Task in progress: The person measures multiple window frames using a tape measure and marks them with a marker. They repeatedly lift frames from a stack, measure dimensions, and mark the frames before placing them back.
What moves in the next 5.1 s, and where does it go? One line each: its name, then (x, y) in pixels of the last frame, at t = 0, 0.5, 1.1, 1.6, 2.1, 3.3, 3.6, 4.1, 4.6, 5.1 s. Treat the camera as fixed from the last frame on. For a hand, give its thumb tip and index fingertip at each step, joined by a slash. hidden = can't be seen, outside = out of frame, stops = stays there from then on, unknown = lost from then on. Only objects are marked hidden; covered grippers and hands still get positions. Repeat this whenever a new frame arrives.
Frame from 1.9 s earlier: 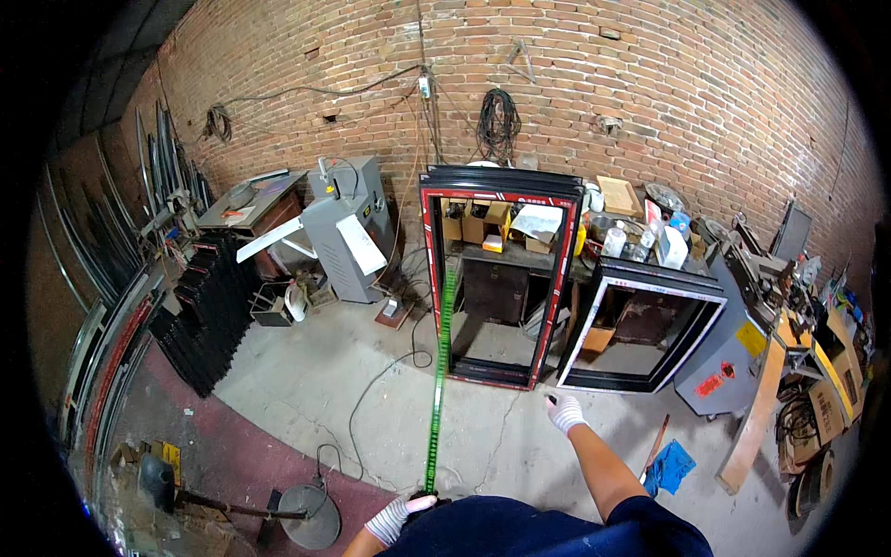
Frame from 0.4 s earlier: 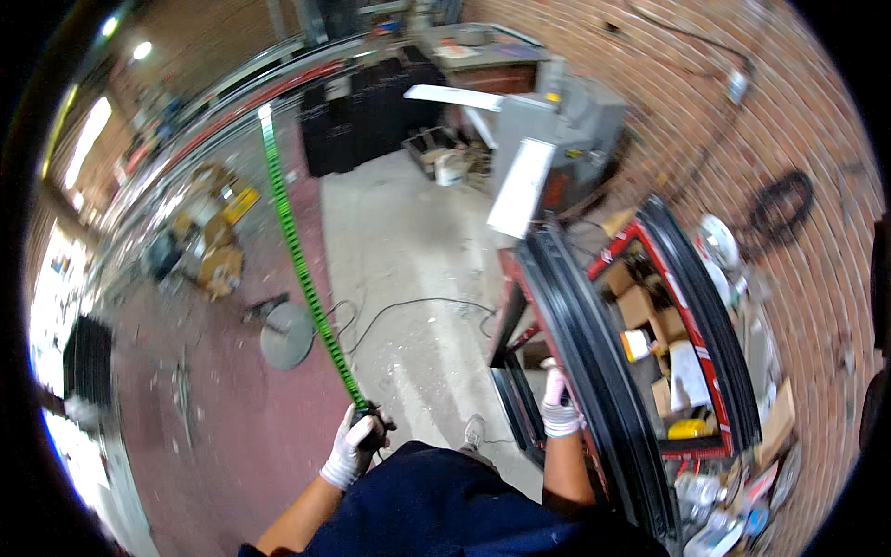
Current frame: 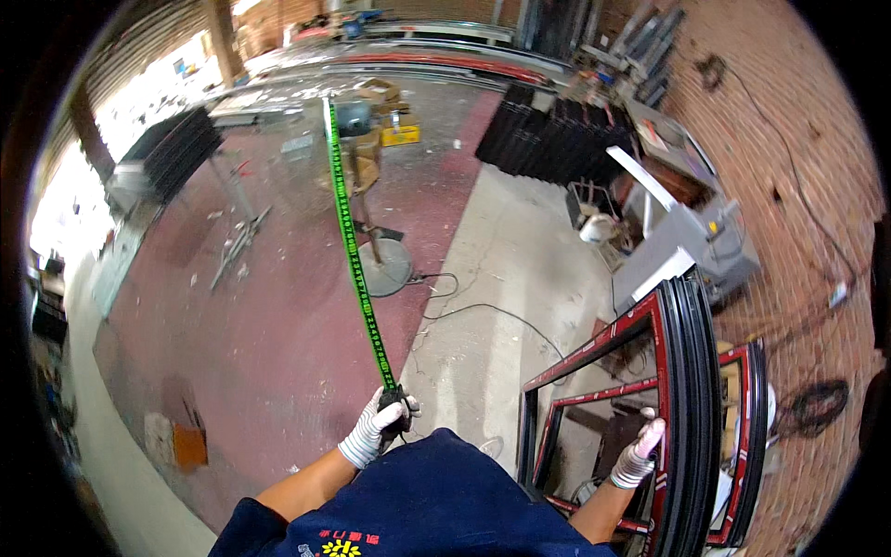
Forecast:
black tape measure with green blade: (394, 412) (246, 451) (208, 384) (137, 340) (60, 305) hidden hidden (45, 240) (58, 197) (94, 157)
black window frame with red tape: (613, 432) (394, 400) (210, 304) (143, 271) (87, 246) (59, 250) (63, 252) (69, 235) (85, 195) (111, 174)
black marker pen: hidden hidden (157, 259) (123, 194) hidden (79, 223) (85, 258) (87, 253) (93, 219) (107, 199)
left hand: (399, 407)/(403, 391) (231, 438)/(241, 432) (196, 375)/(203, 373) (128, 337)/(131, 334) (55, 308)/(56, 301) unknown
right hand: (657, 421)/(647, 418) (463, 337)/(456, 328) (144, 235)/(149, 232) (107, 169)/(113, 167) (102, 155)/(101, 160) (79, 218)/(79, 225) (84, 266)/(84, 262) (87, 257)/(86, 257) (91, 223)/(93, 223) (103, 202)/(106, 202)

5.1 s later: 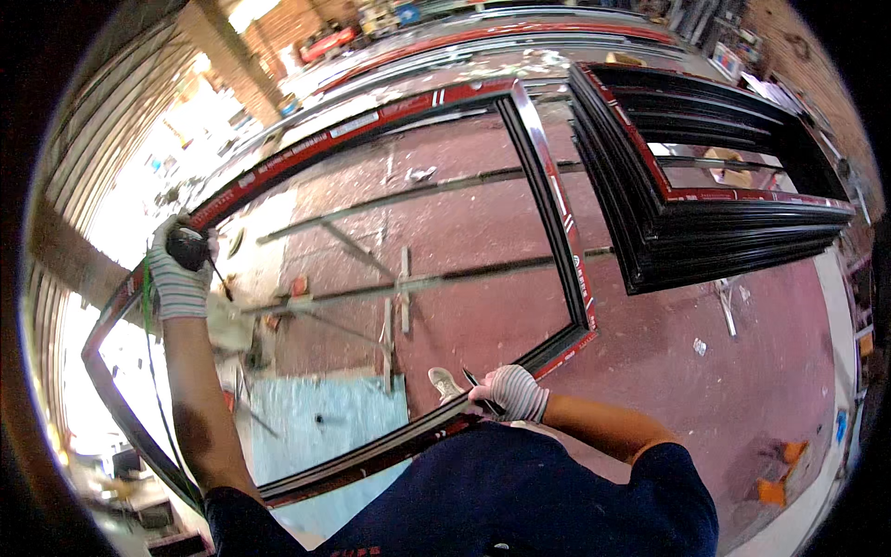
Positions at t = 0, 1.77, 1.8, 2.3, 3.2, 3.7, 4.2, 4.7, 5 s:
black tape measure with green blade: (187, 248) (335, 368) (337, 387) (381, 541) (312, 483) (308, 364) (337, 325) (330, 330) (291, 332)
black window frame with red tape: (348, 285) (407, 252) (406, 256) (393, 249) (417, 258) stops
black marker pen: (476, 383) (452, 267) (451, 270) (444, 291) (389, 387) (470, 330) (506, 309) (495, 308) (472, 335)
left hand: (165, 217)/(176, 224) (319, 344)/(329, 344) (322, 366)/(332, 367) (373, 519)/(387, 526) (317, 465)/(320, 471) (322, 352)/(320, 352) (353, 315)/(348, 318) (344, 316)/(343, 320) (300, 322)/(299, 328)
right hand: (472, 403)/(472, 397) (443, 285)/(448, 281) (443, 286)/(448, 284) (437, 285)/(443, 282) (369, 382)/(377, 386) (472, 311)/(463, 332) (509, 290)/(504, 306) (502, 287)/(497, 308) (475, 317)/(477, 322)

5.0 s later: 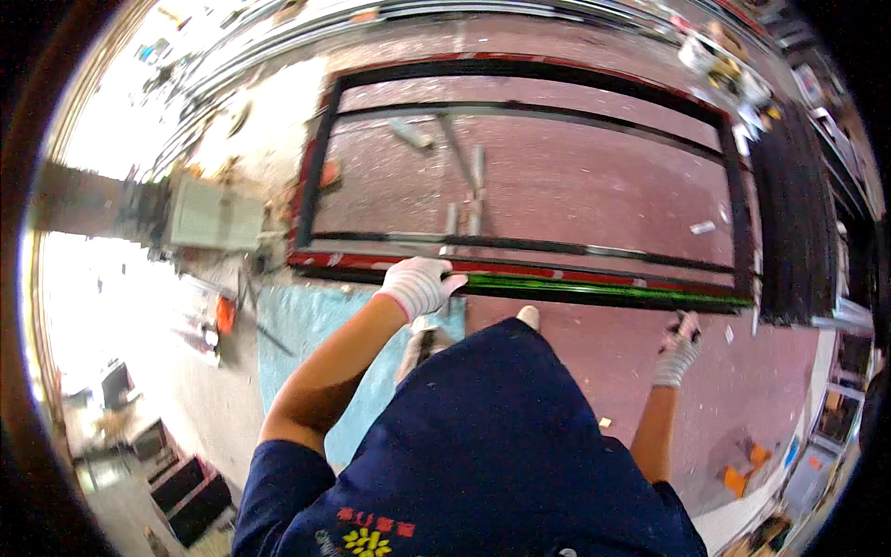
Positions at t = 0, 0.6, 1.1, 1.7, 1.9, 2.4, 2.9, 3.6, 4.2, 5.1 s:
black tape measure with green blade: (437, 288) (271, 273) (270, 274) (270, 273) (269, 272) (270, 273) (271, 273) (245, 277) hidden hidden
black marker pen: (679, 327) (553, 320) (507, 328) (530, 383) (528, 398) (526, 391) (532, 391) (570, 326) (611, 307) (600, 291)
left hand: (464, 279)/(444, 280) (284, 260)/(281, 260) (282, 259)/(279, 265) (284, 257)/(279, 266) (283, 258)/(278, 267) (284, 258)/(278, 267) (285, 255)/(279, 266) (259, 282)/(261, 276) (254, 286)/(252, 286) (270, 280)/(273, 272)
right hand: (693, 313)/(682, 313) (552, 297)/(551, 290) (504, 310)/(507, 309) (526, 369)/(530, 371) (523, 384)/(528, 394) (522, 382)/(526, 383) (530, 378)/(532, 378) (578, 307)/(570, 312) (613, 289)/(602, 297) (600, 277)/(589, 282)

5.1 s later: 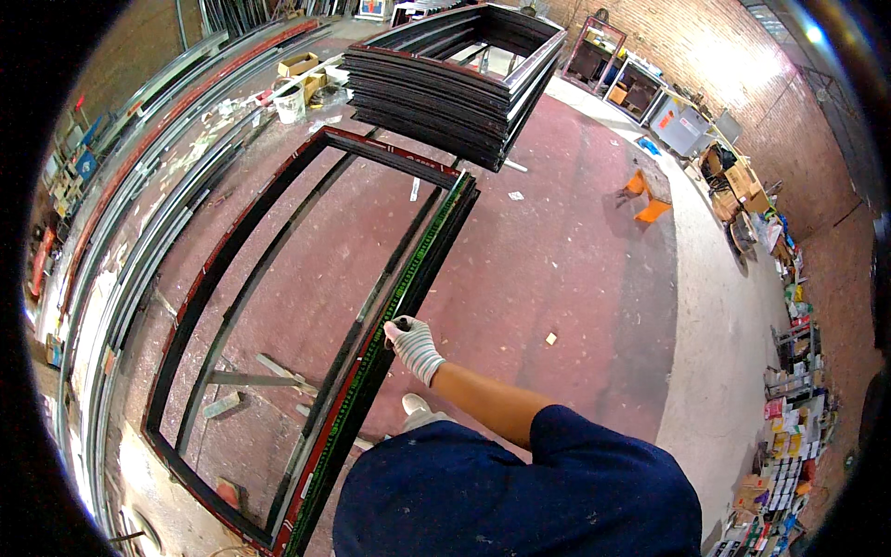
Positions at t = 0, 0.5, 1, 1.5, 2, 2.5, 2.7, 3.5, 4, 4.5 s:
black tape measure with green blade: hidden hidden outside (304, 531) (320, 495) (324, 491) (333, 492) stops
black marker pen: (398, 327) (392, 324) (402, 325) (394, 328) (396, 329) (415, 321) (410, 310) (379, 347) stops
left hand: outside outside outside (310, 529)/(303, 524) (322, 469)/(317, 480) (316, 463)/(314, 477) (317, 462)/(316, 478) (310, 458)/(317, 479) stops
right hand: (387, 323)/(387, 334) (383, 320)/(386, 331) (387, 322)/(393, 332) (381, 323)/(385, 333) (384, 323)/(390, 333) (402, 294)/(394, 318) (403, 285)/(391, 318) (371, 362)/(363, 355) stops

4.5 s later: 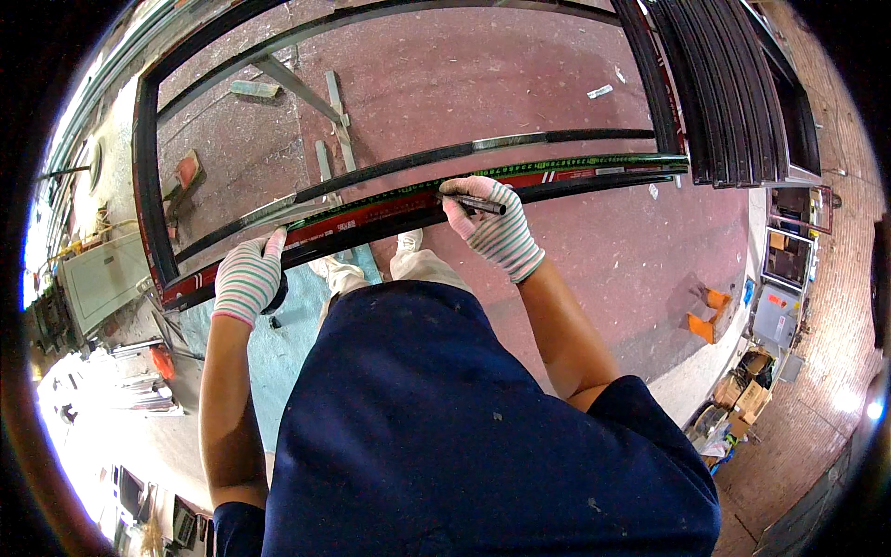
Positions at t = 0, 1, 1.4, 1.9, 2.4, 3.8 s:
black tape measure with green blade: (273, 285) (270, 326) (387, 259) (587, 202) (633, 186) (605, 190)
black marker pen: (475, 202) (619, 270) (409, 215) hidden hidden (610, 158)
left hand: (281, 230)/(269, 248) (301, 283)/(299, 310) (347, 188)/(364, 185) (163, 265)/(184, 255) (204, 271)/(229, 273) (194, 272)/(216, 288)
right hand: (448, 205)/(447, 192) (603, 226)/(640, 181) (381, 229)/(388, 183) (571, 209)/(579, 184) (618, 183)/(624, 169) (589, 182)/(601, 171)

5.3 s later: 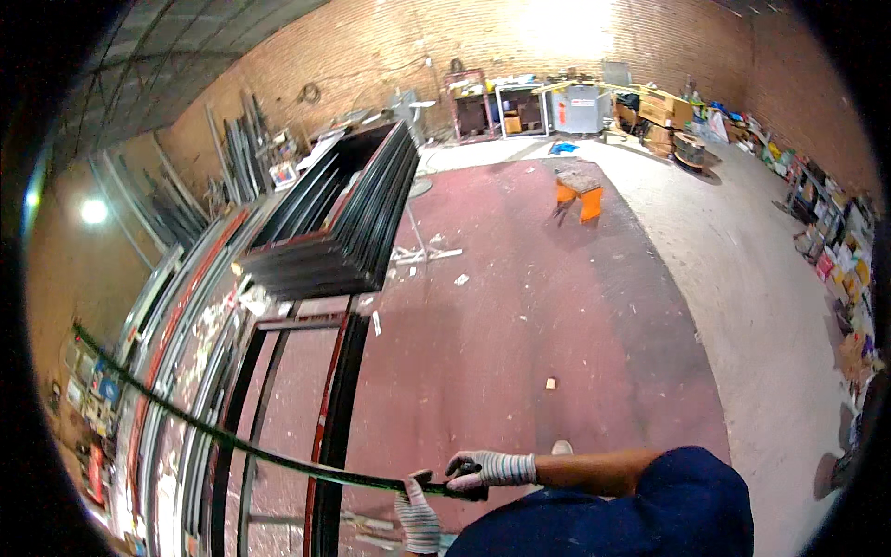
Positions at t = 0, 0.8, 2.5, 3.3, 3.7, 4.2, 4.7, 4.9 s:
black tape measure with green blade: (469, 486) (528, 356) (481, 172) (475, 138) (472, 124) (467, 122) (466, 133) (462, 132)
black marker pen: (466, 468) (613, 298) hidden (532, 128) (530, 126) (529, 124) (508, 99) (500, 93)
left hand: (406, 478)/(426, 476) (506, 329)/(521, 339) (478, 166)/(484, 170) (472, 134)/(476, 137) (471, 121)/(474, 123) (465, 120)/(467, 122) (463, 133)/(466, 133) (458, 133)/(462, 132)
right hand: (454, 484)/(451, 474) (617, 284)/(611, 289) (554, 187)/(558, 192) (528, 126)/(530, 130) (537, 143)/(542, 147) (526, 123)/(529, 127) (506, 99)/(508, 101) (498, 93)/(499, 95)

